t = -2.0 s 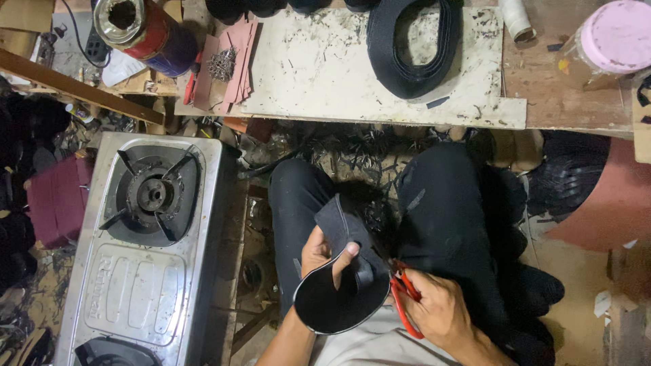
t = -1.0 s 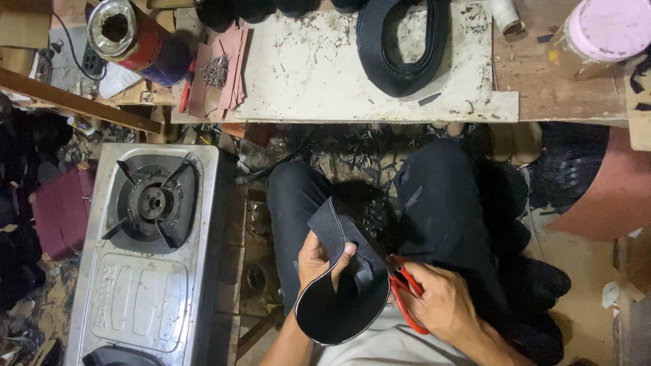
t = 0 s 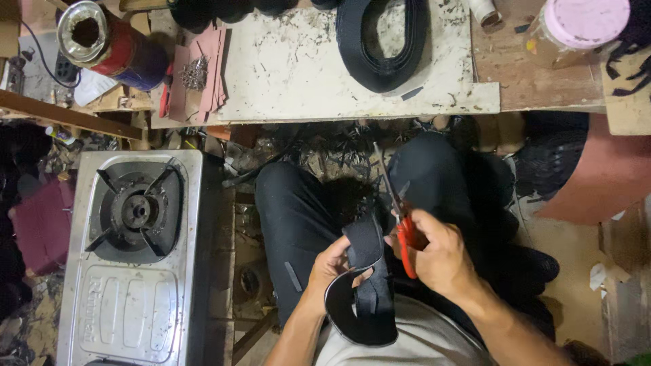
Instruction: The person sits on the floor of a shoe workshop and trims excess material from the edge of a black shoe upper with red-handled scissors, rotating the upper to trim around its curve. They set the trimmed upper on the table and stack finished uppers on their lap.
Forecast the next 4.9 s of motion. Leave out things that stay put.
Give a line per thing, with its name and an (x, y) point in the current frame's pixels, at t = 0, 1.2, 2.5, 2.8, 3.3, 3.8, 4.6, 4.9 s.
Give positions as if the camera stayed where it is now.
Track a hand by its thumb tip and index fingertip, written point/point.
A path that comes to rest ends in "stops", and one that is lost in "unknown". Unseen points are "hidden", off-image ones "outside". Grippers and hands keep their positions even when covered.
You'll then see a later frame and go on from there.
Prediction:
red-handled scissors: (400, 217) (412, 220) (467, 202) (453, 209) (431, 270) (387, 328) (546, 209) (585, 231)
black shoe upper: (364, 283) (307, 277) (392, 256) (395, 255) (377, 247) (359, 233) (429, 201) (444, 222)
left hand: (369, 275)/(367, 237) (354, 249)/(339, 219) (320, 236)/(343, 223) (350, 248)/(354, 240) (324, 214)/(323, 185) (326, 230)/(320, 201) (371, 228)/(381, 212) (348, 226)/(357, 206)
right hand: (391, 242)/(402, 227) (397, 248)/(396, 242) (447, 256)/(444, 231) (446, 252)/(441, 229) (425, 307)/(428, 283) (406, 316)/(391, 303) (508, 211)/(522, 209) (532, 241)/(550, 236)

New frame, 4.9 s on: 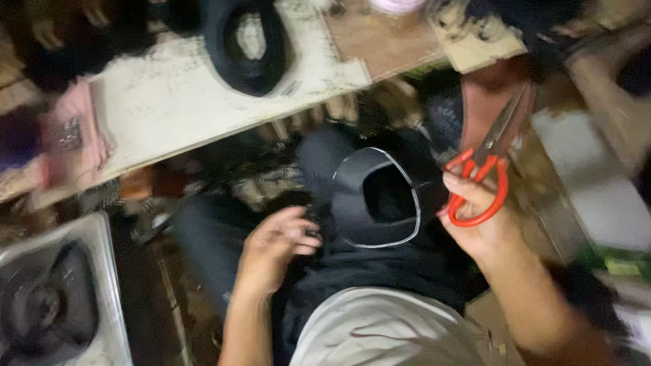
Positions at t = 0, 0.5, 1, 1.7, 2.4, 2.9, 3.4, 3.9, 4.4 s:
red-handled scissors: (484, 155) (485, 245) (432, 295) (446, 295) (473, 232) (370, 134) (342, 158) (342, 175) (354, 197)
black shoe upper: (384, 197) (496, 258) (465, 210) stops
black shoe upper: (247, 43) (247, 43) (247, 43) (247, 43) (247, 43) (247, 43) (256, 49) (317, 232) (288, 239)
left hand: (294, 232)/(298, 211) (204, 204)/(202, 189) (204, 200)/(203, 185) (271, 195)/(271, 178) unknown
right hand: (451, 181)/(463, 171) (480, 250)/(488, 241) (440, 297)/(425, 282) (440, 284)/(441, 279) (432, 215)/(434, 205) (350, 159)/(351, 142) (319, 178)/(324, 161) (333, 204)/(337, 181) (353, 225)/(356, 204)

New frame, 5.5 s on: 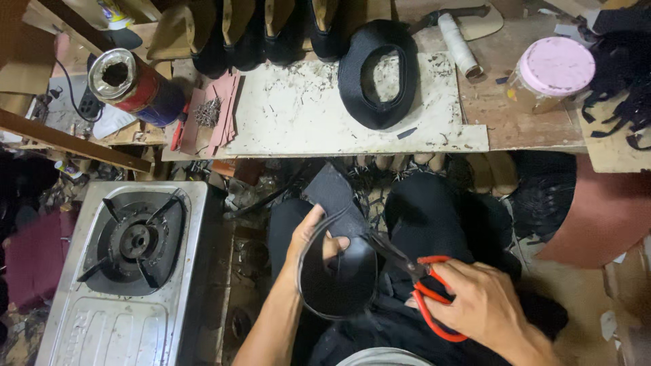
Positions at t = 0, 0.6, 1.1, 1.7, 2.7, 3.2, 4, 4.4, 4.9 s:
red-handled scissors: (417, 271) (429, 278) (407, 280) (428, 286) (390, 290) (387, 298) (399, 265) (409, 278) (408, 294)
black shoe upper: (337, 244) (340, 261) (351, 262) (339, 255) (355, 264) (351, 262) (355, 302) stops
left hand: (345, 244)/(338, 218) (347, 249)/(343, 204) (352, 245)/(341, 204) (337, 266)/(341, 216) (347, 264)/(334, 220) (344, 268)/(333, 219) (344, 261)/(352, 244) (342, 266)/(336, 247) (352, 272)/(346, 246)
right hand: (410, 304)/(425, 265) (432, 318)/(438, 278) (400, 310)/(416, 277) (444, 315)/(445, 271) (396, 312)/(397, 281) (388, 315)/(394, 297) (382, 302)/(389, 288) (396, 308)/(412, 295) (411, 326)/(420, 286)

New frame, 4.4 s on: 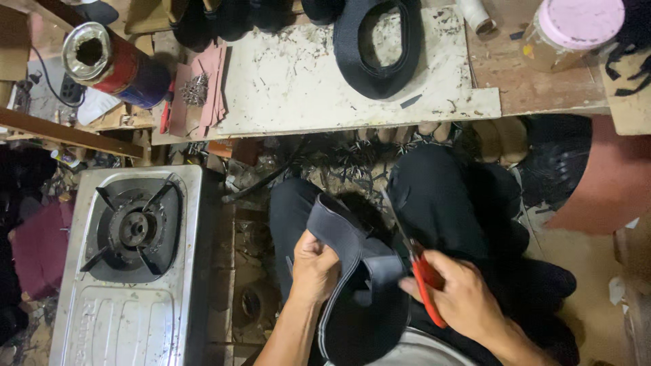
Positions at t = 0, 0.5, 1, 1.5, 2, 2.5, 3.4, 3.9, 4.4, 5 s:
red-handled scissors: (415, 254) (415, 271) (409, 273) (405, 270) (405, 271) (419, 263) (428, 246) (442, 228) (426, 237) (409, 270)
black shoe upper: (361, 280) (364, 279) (358, 281) (353, 281) (351, 273) (338, 268) (371, 286) (348, 286) (371, 275) (345, 272)
left hand: (346, 244)/(340, 226) (356, 251)/(350, 225) (354, 254)/(345, 227) (355, 257)/(348, 228) (344, 247)/(345, 226) (352, 260)/(343, 252) (377, 263)/(381, 237) (350, 253)/(349, 254) (359, 255)/(356, 221) (349, 252)/(341, 218)
right hand: (403, 285)/(418, 271) (418, 302)/(427, 262) (410, 306)/(417, 271) (403, 299)/(411, 265) (407, 302)/(415, 272) (419, 292)/(431, 259) (416, 278)/(417, 257) (426, 252)/(422, 250) (403, 274)/(415, 253) (402, 308)/(418, 267)

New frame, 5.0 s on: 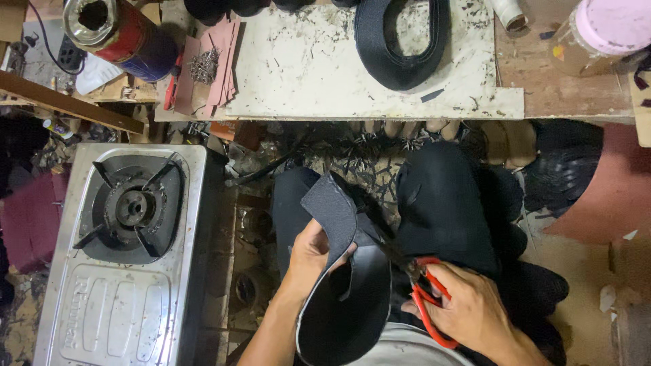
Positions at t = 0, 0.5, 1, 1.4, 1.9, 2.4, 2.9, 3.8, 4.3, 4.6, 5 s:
red-handled scissors: (411, 268) (409, 272) (404, 275) (402, 280) (426, 242) (423, 237) (424, 254) (532, 285) (493, 236) (430, 243) (441, 242)
black shoe upper: (346, 266) (373, 246) (372, 239) (369, 254) (385, 282) (409, 301) (395, 292) (514, 303) (525, 241) (502, 234) (502, 236)
left hand: (351, 246)/(346, 211) (355, 252)/(341, 201) (355, 253)/(341, 202) (360, 244)/(343, 197) (368, 254)/(375, 247) (391, 264)/(401, 263) (337, 287)/(357, 249) (283, 213)/(310, 204) (285, 208)/(301, 199) (282, 210)/(301, 198) (294, 204)/(303, 191)
right hand: (402, 306)/(421, 266) (414, 295)/(417, 263) (406, 290)/(416, 279) (403, 297)/(406, 278) (407, 274)/(412, 251) (414, 259)/(416, 243) (417, 255)/(430, 245) (492, 326)/(499, 307) (486, 233)/(495, 239) (423, 248)/(436, 232) (438, 241)/(444, 238)

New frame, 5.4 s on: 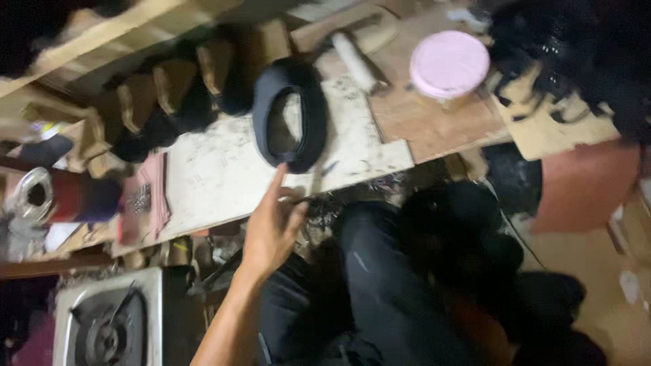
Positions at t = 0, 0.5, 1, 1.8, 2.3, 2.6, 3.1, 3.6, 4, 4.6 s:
red-handled scissors: (462, 277) (499, 283) (419, 263) (402, 319) (405, 330) (408, 330) (397, 330) (381, 331) (386, 337) (392, 312)
black shoe upper: (290, 115) (304, 119) (347, 330) (316, 338) (321, 333) (308, 304) (330, 314) (329, 309) (336, 324) (357, 334)
left hand: (303, 208)/(280, 167) (309, 175)/(308, 178) (350, 289)/(355, 270) (332, 317)/(324, 280) (323, 315)/(307, 266) (323, 320)/(315, 288) (323, 317)/(299, 266) (328, 326)/(303, 276) (330, 331)/(308, 281) (336, 321)/(334, 292)
right hand: (444, 301)/(455, 295) (474, 286)/(488, 288) (404, 298)/(409, 282) (405, 363)/(405, 310) outside/(420, 341) outside/(421, 316) (405, 365)/(401, 318) (397, 361)/(386, 321) (388, 360)/(391, 334) (376, 349)/(378, 326)

